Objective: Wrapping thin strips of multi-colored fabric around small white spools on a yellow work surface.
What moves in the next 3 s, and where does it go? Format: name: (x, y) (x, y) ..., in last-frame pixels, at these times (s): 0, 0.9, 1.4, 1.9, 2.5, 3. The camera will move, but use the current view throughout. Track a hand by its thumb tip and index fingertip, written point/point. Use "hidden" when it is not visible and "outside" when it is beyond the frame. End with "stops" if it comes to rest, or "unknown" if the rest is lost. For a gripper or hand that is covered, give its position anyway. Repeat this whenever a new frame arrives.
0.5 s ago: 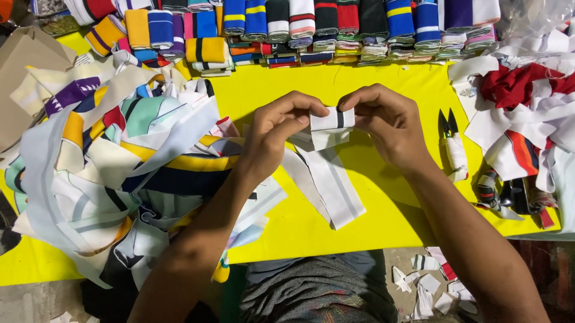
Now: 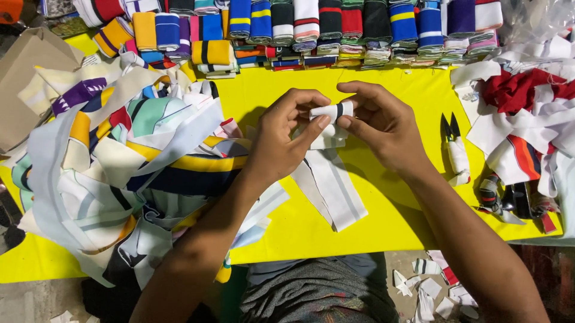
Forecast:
right hand: (343, 122)/(341, 88) (342, 124)/(339, 107) (348, 119)/(346, 109) (359, 119)/(343, 108) (341, 120)/(336, 107) (341, 118)/(338, 108)

